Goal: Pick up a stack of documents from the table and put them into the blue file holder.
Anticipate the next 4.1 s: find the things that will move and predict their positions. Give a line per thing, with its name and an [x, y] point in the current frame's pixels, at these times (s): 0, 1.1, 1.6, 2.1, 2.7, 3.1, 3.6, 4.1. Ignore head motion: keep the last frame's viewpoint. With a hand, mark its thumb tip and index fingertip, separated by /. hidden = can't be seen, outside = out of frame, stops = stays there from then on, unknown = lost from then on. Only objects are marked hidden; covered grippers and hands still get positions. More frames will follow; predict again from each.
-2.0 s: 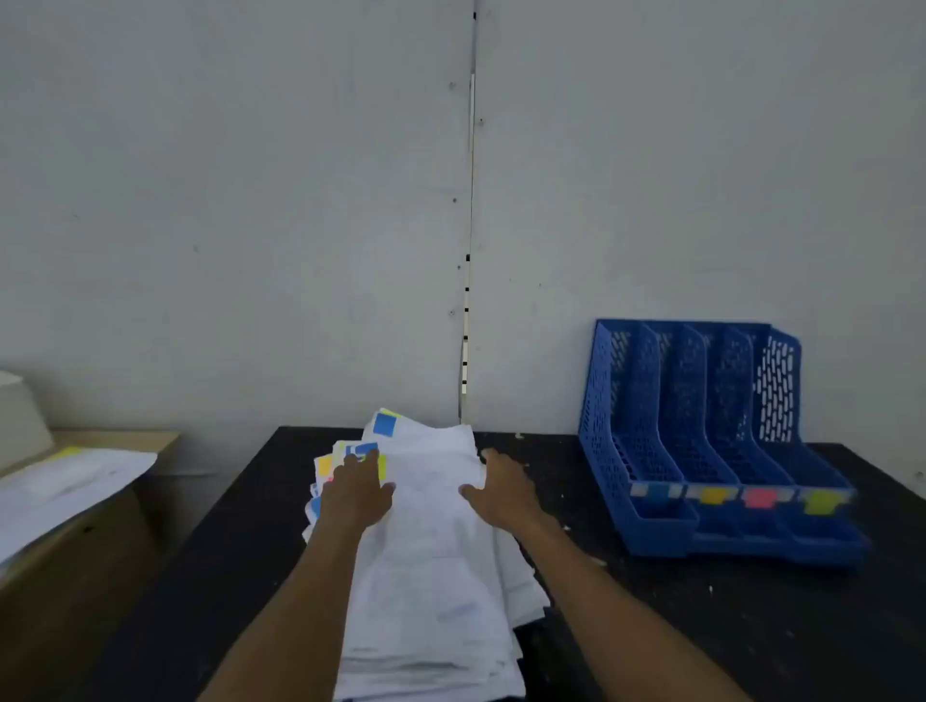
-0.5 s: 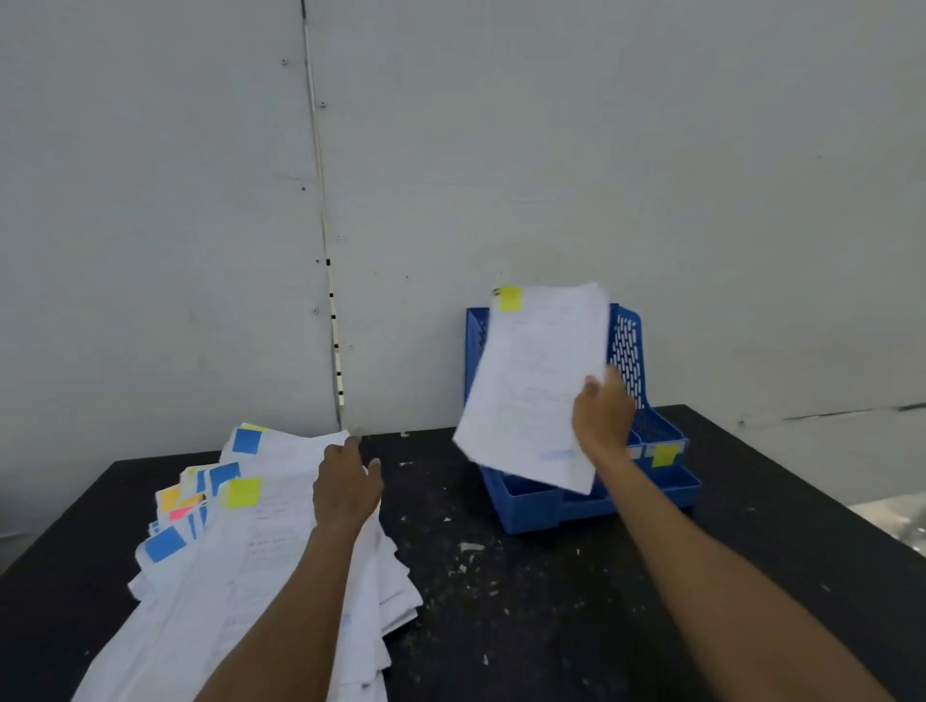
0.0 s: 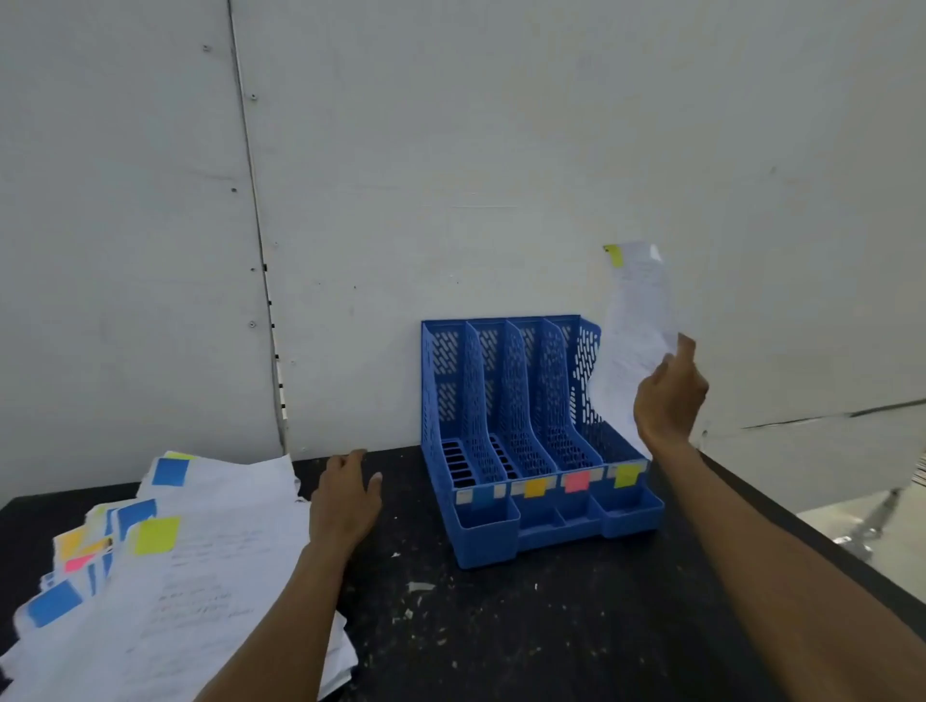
white document with yellow sticky note: [634, 347] [595, 387] [600, 392] [601, 422] stops
handwritten document with yellow note and blue stamp: [195, 615] [195, 615] [195, 615] [195, 615] [223, 638] [248, 617] [256, 573] [275, 548]
left hand: [377, 472]/[362, 449] [423, 479]/[450, 453] [432, 476]/[451, 456] [296, 492]/[303, 459] [114, 578]/[99, 541] [123, 567]/[105, 535] [180, 529]/[157, 491] [167, 516]/[176, 499]
right hand: [675, 362]/[678, 339] [615, 437]/[618, 443] [613, 429]/[626, 433] [492, 395]/[524, 360] [260, 571]/[306, 538] [301, 519]/[303, 530] [321, 463]/[316, 473] [325, 460]/[334, 463]

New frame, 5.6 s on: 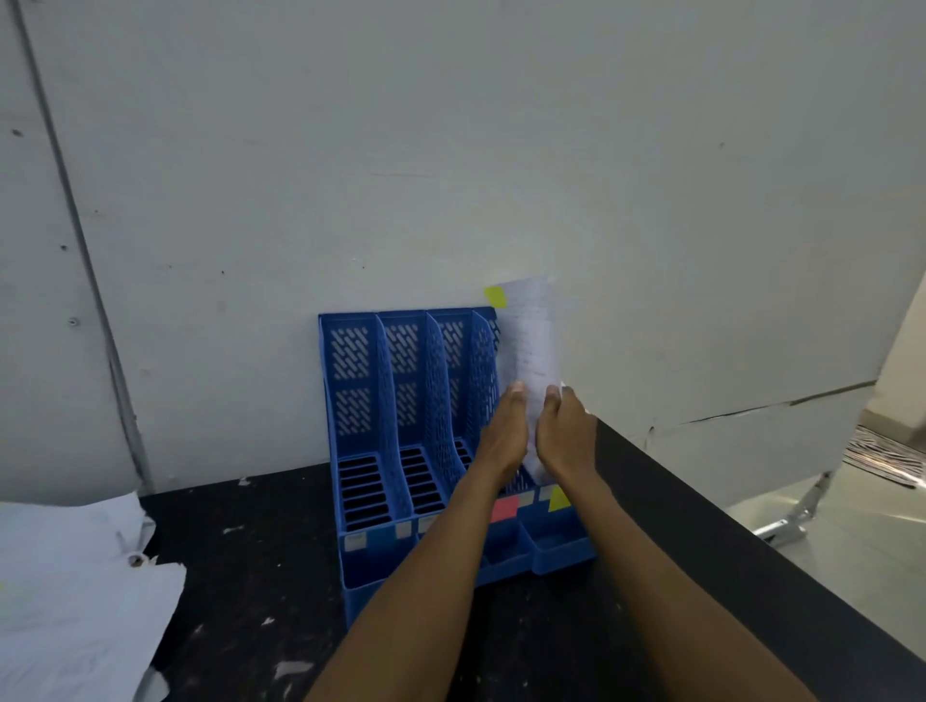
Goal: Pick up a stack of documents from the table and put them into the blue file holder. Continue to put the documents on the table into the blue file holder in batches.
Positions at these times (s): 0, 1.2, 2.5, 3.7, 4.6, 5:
handwritten document with yellow note and blue stamp: [527, 362] [540, 413] [526, 431] [526, 431] hidden hidden
white document with yellow note and purple stamp: [65, 644] [65, 644] outside [361, 454] [541, 380] [548, 363]
left hand: [524, 373]/[523, 381] [525, 379]/[522, 391] outside [257, 430]/[253, 397] [561, 373]/[564, 390] [565, 362]/[534, 377]
right hand: [558, 387]/[546, 405] [556, 422]/[564, 421] [85, 610]/[84, 614] [394, 453]/[398, 441] [579, 391]/[574, 392] [567, 392]/[586, 371]

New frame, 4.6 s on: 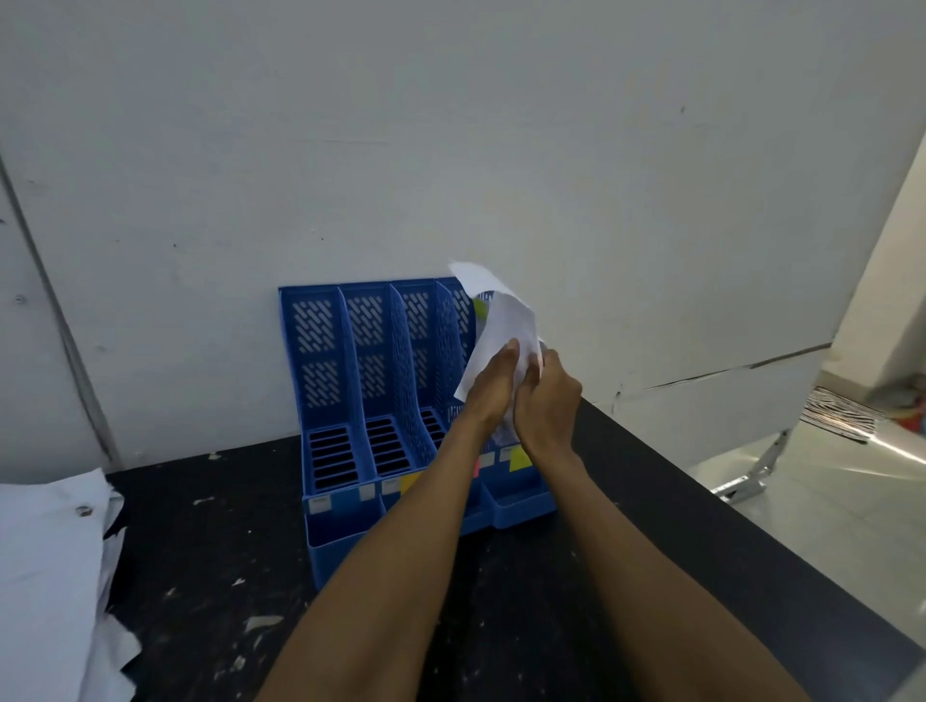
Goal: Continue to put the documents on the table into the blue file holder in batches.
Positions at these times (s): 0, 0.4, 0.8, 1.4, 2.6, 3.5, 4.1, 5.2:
white document with yellow note and purple stamp: [499, 344] [506, 328] [506, 328] [505, 369] [483, 399] [483, 399] [483, 399] hidden
printed document with yellow note and blue stamp: [36, 601] [36, 601] [36, 601] [36, 601] [36, 601] [149, 599] [201, 456] [499, 357]
left hand: [518, 338]/[524, 355] [520, 326]/[496, 343] [516, 336]/[514, 347] [504, 334]/[495, 335] [208, 391]/[217, 385] outside [35, 523]/[24, 498] [507, 325]/[509, 341]
right hand: [533, 353]/[530, 356] [523, 356]/[542, 335] [528, 357]/[537, 341] [512, 409]/[513, 422] [251, 422]/[264, 412] [58, 605]/[76, 591] [109, 430]/[124, 446] [527, 357]/[532, 358]

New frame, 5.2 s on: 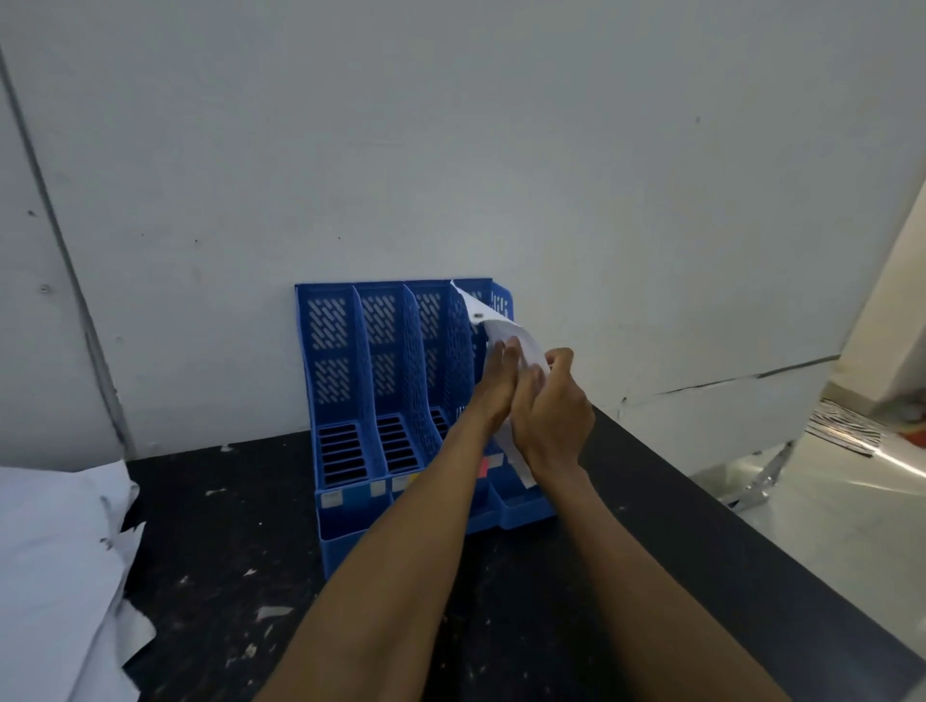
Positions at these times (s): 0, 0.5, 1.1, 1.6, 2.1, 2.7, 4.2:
printed document with yellow note and blue stamp: [509, 362] [507, 343] [517, 374] [516, 365] [492, 401] stops
document with yellow note and blue ink blot: [43, 593] [43, 593] [43, 593] [43, 593] [43, 593] outside [289, 464]
left hand: [521, 331]/[521, 346] [517, 332]/[517, 342] [517, 333]/[506, 332] [497, 325]/[492, 324] [272, 341]/[293, 355] outside [229, 412]/[196, 344]
right hand: [541, 363]/[545, 365] [524, 357]/[536, 353] [517, 400]/[541, 386] [502, 361]/[534, 344] [298, 378]/[323, 351] outside/[107, 534] [293, 398]/[309, 394]

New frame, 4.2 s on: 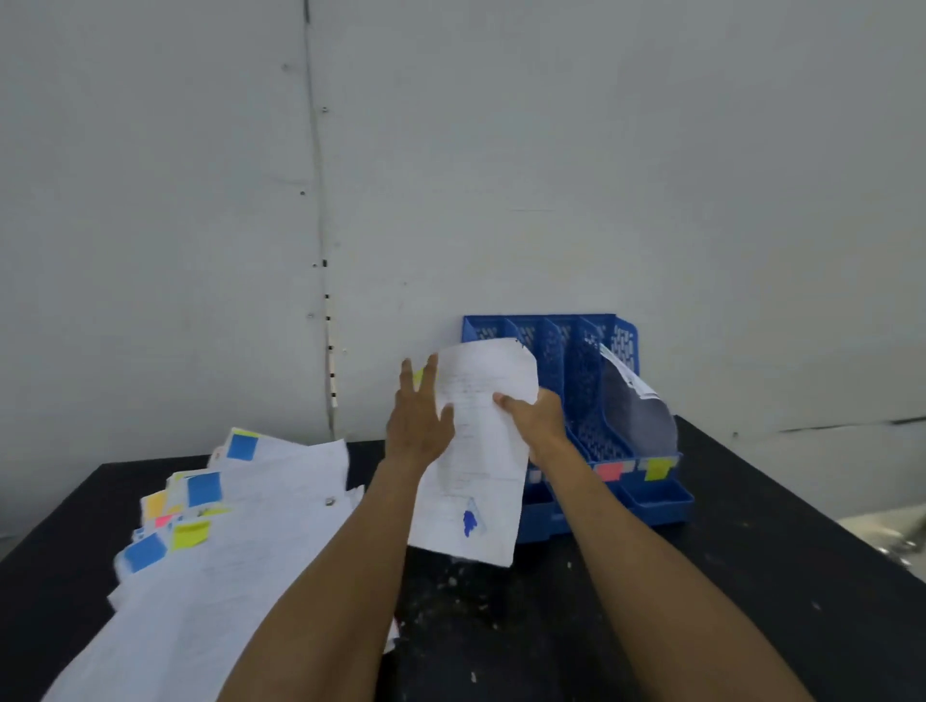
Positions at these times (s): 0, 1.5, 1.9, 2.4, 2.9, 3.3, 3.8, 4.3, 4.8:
document with yellow note and blue ink blot: [475, 449] [634, 364] [639, 385] [643, 387] [645, 410] stops
document with yellow note and brown corner spot: [231, 608] [231, 608] [231, 608] [231, 608] [231, 608] [231, 608] [325, 606] [355, 570] [345, 548]
left hand: [448, 404]/[429, 354] [654, 363]/[639, 374] [643, 368]/[632, 367] [644, 360]/[625, 362] [572, 347]/[559, 356] [345, 401]/[339, 397] [206, 556]/[195, 529] [214, 535]/[201, 519] [178, 507]/[187, 496]
right hand: [495, 396]/[504, 395] [668, 371]/[664, 388] [654, 414]/[656, 415] [656, 415]/[660, 416] [568, 360]/[580, 342] [374, 432]/[390, 420] [311, 543]/[344, 505] [337, 472]/[335, 485] [355, 449]/[342, 477]

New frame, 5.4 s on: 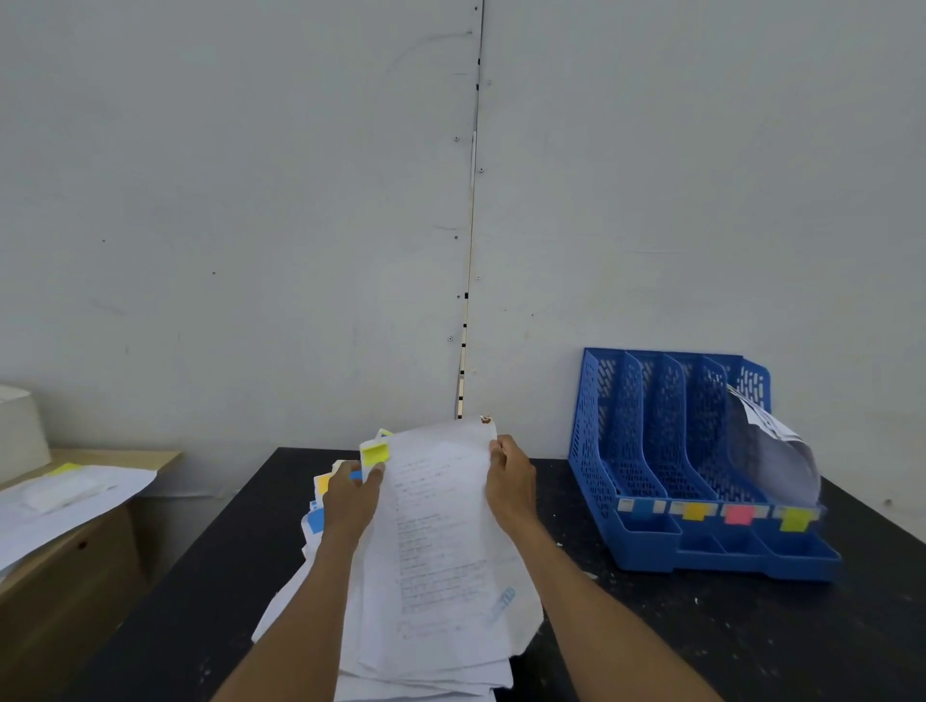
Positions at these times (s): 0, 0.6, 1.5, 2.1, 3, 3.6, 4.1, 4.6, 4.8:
document with yellow note and brown corner spot: [444, 547] [491, 550] [503, 555] [500, 546] [512, 542] [550, 518] [739, 461] [757, 416] [755, 410]
left hand: [376, 466]/[367, 467] [429, 436]/[423, 455] [447, 421]/[438, 413] [448, 446]/[451, 431] [463, 448]/[460, 428] [520, 426]/[512, 401] [739, 421]/[720, 398] [801, 412]/[825, 430] [791, 406]/[780, 419]
right hand: [497, 443]/[488, 465] [550, 442]/[543, 460] [539, 453]/[557, 439] [536, 448]/[555, 430] [547, 449]/[565, 429] [591, 448]/[605, 443] [816, 422]/[824, 424] [816, 402]/[813, 412] [813, 407]/[798, 425]

